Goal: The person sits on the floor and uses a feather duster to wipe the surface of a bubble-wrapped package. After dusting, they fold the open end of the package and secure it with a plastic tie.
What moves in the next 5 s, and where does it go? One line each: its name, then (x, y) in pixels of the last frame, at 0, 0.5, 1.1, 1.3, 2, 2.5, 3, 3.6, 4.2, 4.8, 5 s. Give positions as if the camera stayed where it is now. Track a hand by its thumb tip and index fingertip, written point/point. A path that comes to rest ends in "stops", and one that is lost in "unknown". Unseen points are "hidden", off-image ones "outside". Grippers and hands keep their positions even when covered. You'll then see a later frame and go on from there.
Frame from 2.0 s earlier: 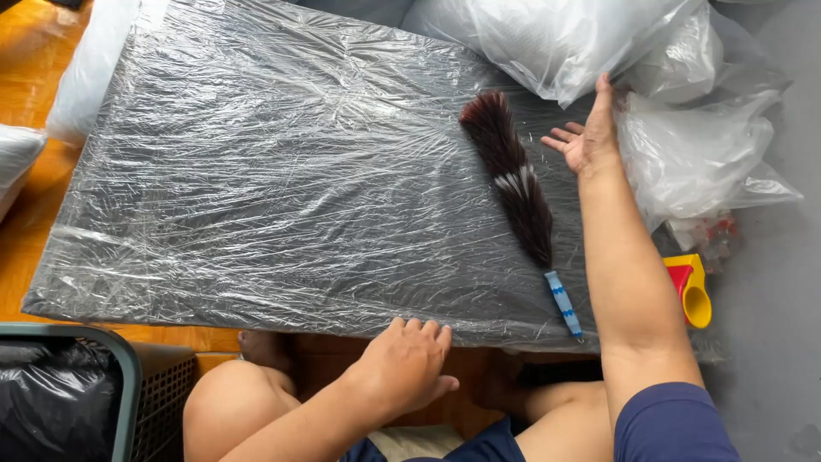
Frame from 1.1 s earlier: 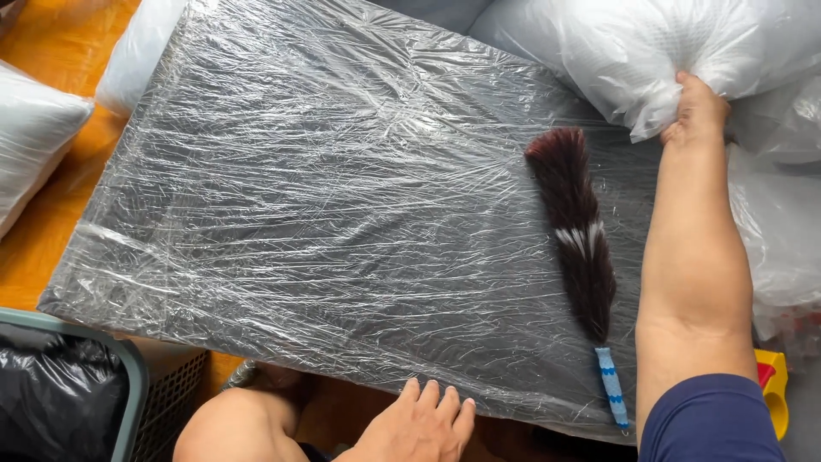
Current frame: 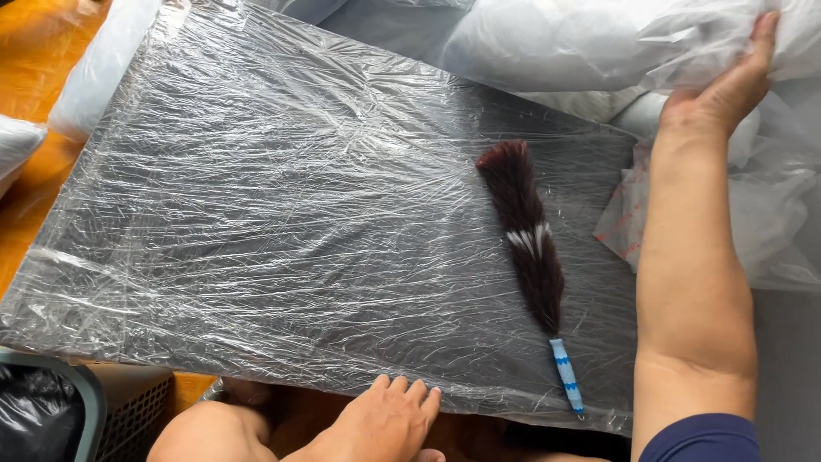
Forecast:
white pillow in clear plastic bag: (609, 36) (609, 57) (452, 209) (399, 197) (477, 237) (477, 316) (459, 271) (439, 272) (453, 285) stops
dark feather duster with blue handle: (532, 250) (532, 250) (532, 250) (532, 250) (606, 289) (626, 225) (566, 257) (560, 229) (661, 193) (409, 304) (550, 172)
left hand: (446, 460)/(436, 389) (447, 432)/(435, 372) (113, 194)/(165, 199) (199, 221)/(221, 220) (415, 328)/(422, 331) outside (312, 422)/(324, 412) (247, 400)/(245, 405) (472, 432)/(495, 365) (436, 388)/(460, 347) (440, 391)/(470, 348)
right hand: (771, 13)/outside (817, 49)/(784, 45) outside/(759, 80) (698, 59)/(664, 92) (596, 356)/(605, 354) (638, 321)/(633, 324) (671, 360)/(657, 356) (583, 364)/(601, 356) (642, 331)/(656, 315) (562, 369)/(559, 345) (631, 307)/(640, 271)

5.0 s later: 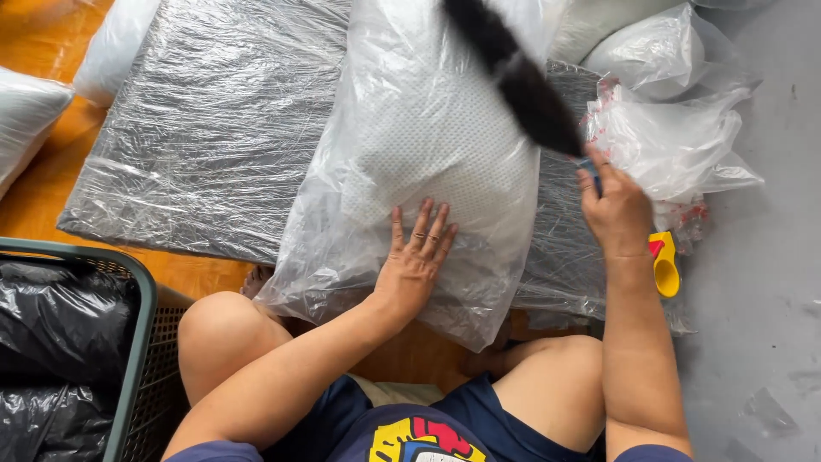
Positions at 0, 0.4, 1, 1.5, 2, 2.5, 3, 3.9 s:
dark feather duster with blue handle: (513, 74) (429, 46) (485, 23) (504, 88) (563, 104) (549, 75) (559, 64) (449, 293)
left hand: (432, 268)/(455, 227) (443, 272)/(459, 226) (448, 278)/(456, 221) (450, 280)/(458, 224) (451, 277)/(458, 227) (420, 193)/(373, 149) (401, 202)/(361, 152) (306, 115)/(280, 106)
right hand: (582, 177)/(588, 147) (542, 95)/(546, 70) (551, 68)/(557, 50) (568, 136)/(569, 125) (579, 155)/(587, 152) (589, 111)/(597, 97) (584, 102)/(596, 100) (551, 299)/(564, 291)

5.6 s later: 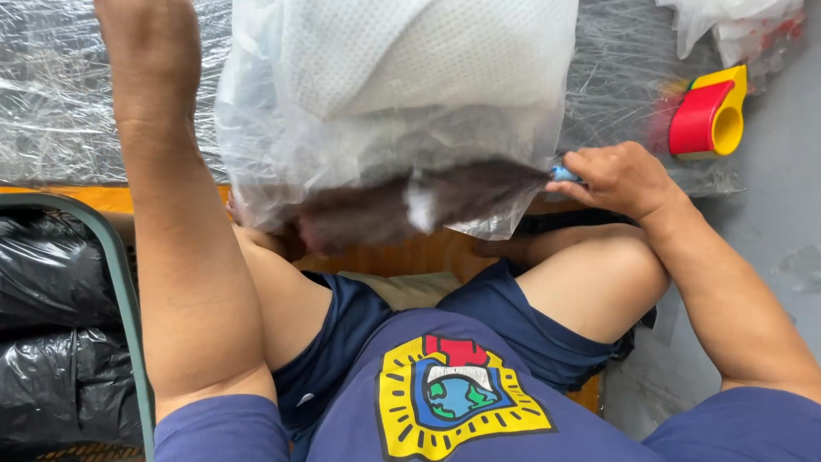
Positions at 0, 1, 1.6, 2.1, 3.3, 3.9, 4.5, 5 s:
white pillow in clear plastic bag: (404, 71) (404, 71) (415, 12) outside outside (470, 3) outside outside
dark feather duster with blue handle: (430, 200) (479, 71) outside outside outside outside outside outside
right hand: (553, 177)/(582, 169) (572, 154)/(594, 152) (611, 4)/(604, 41) (517, 52)/(538, 66) (686, 13)/(689, 30) (584, 51)/(609, 28) outside outside

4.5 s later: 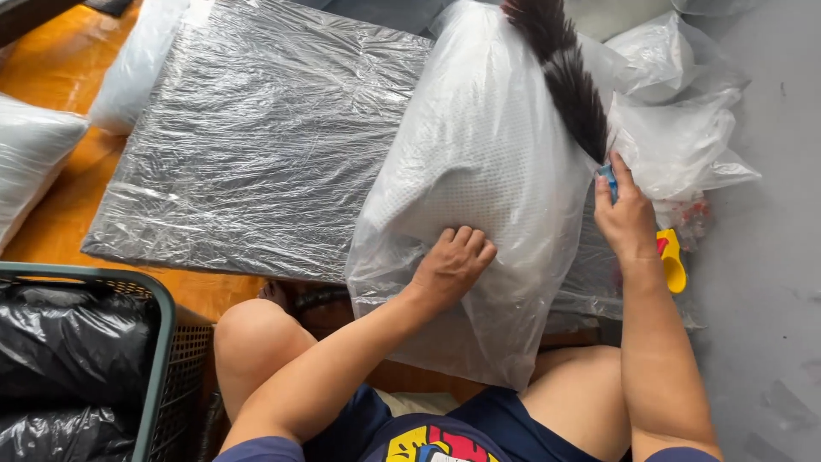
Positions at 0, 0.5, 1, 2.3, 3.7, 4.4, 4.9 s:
white pillow in clear plastic bag: (477, 173) (486, 162) (486, 162) (486, 162) (486, 162) (496, 182) (479, 187)
dark feather duster with blue handle: (567, 71) (525, 72) (636, 67) (539, 216) (448, 359) (605, 140) (538, 79)
left hand: (479, 262)/(483, 250) (458, 276)/(476, 277) (456, 280)/(473, 280) (378, 152)/(372, 158) (348, 134)/(348, 149) (435, 205)/(379, 174) (475, 262)/(481, 205)
right hand: (602, 181)/(611, 156) (619, 130)/(620, 108) (655, 105)/(662, 99) (599, 310)/(618, 312) (548, 336)/(573, 331) (614, 208)/(617, 217) (593, 133)/(596, 114)

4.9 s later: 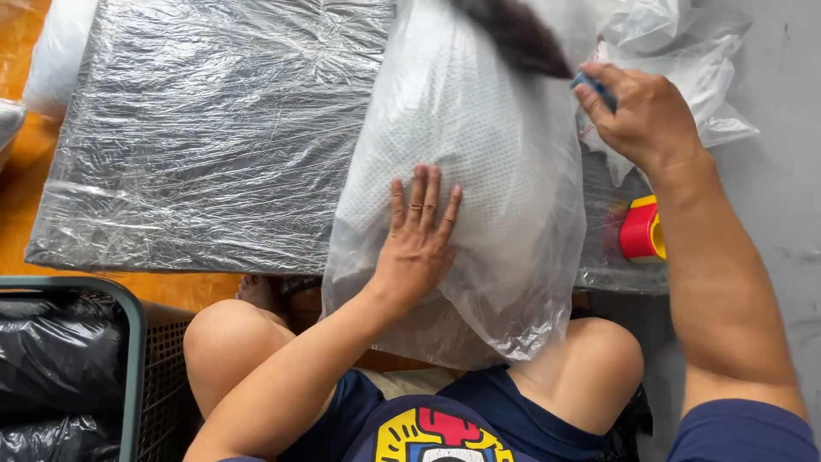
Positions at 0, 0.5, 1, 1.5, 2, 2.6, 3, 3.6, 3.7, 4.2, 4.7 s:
white pillow in clear plastic bag: (464, 154) (464, 154) (464, 154) (464, 154) (464, 154) (470, 162) (465, 159) (404, 132) (397, 132) (406, 149) (400, 152)
dark feather duster with blue handle: (520, 36) outside (436, 101) (486, 204) (468, 270) (520, 63) (592, 96) (524, 76) (509, 73) (558, 100) (576, 120)
left hand: (457, 245)/(460, 185) (453, 240)/(463, 194) (393, 173)/(371, 140) (310, 142)/(312, 148) (319, 140)/(316, 141) (410, 208)/(355, 156) (419, 202)/(353, 160) (350, 149)/(296, 114) (339, 148)/(278, 109) (425, 246)/(410, 255) (395, 239)/(386, 238)
right hand: (581, 97)/(584, 74) (534, 24)/(541, 7) (567, 137)/(586, 135) (570, 286)/(580, 286) (583, 287)/(589, 279) (611, 142)/(615, 114) (565, 183)/(559, 202) (487, 129)/(487, 139) (488, 115)/(486, 136) (543, 165)/(541, 181) (570, 171)/(556, 194)

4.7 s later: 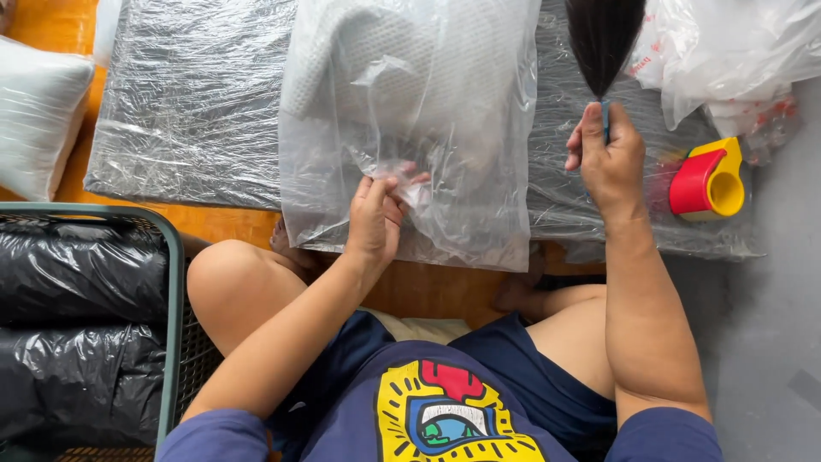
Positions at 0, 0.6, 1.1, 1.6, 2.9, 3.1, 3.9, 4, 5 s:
white pillow in clear plastic bag: (410, 90) (417, 106) (409, 112) (404, 100) (415, 81) (415, 81) (415, 81) (415, 81) (416, 100)
dark feather duster with blue handle: (603, 38) (414, 185) (443, 103) (491, 86) (544, 36) (601, 37) (411, 207) (421, 240) (618, 58)
left hand: (397, 180)/(390, 180) (393, 217)/(377, 223) (388, 236)/(378, 240) (386, 240)/(377, 238) (456, 211)/(440, 180) (405, 130)/(357, 96) (210, 44)/(260, 72) (211, 42)/(258, 70) (331, 71)/(312, 87)
right hand: (591, 102)/(577, 132) (533, 198)/(524, 177) (533, 187)/(529, 168) (520, 185)/(522, 172) (538, 107)/(544, 93) (571, 94)/(577, 91) (534, 204)/(525, 191) (531, 211)/(521, 199) (566, 139)/(594, 124)

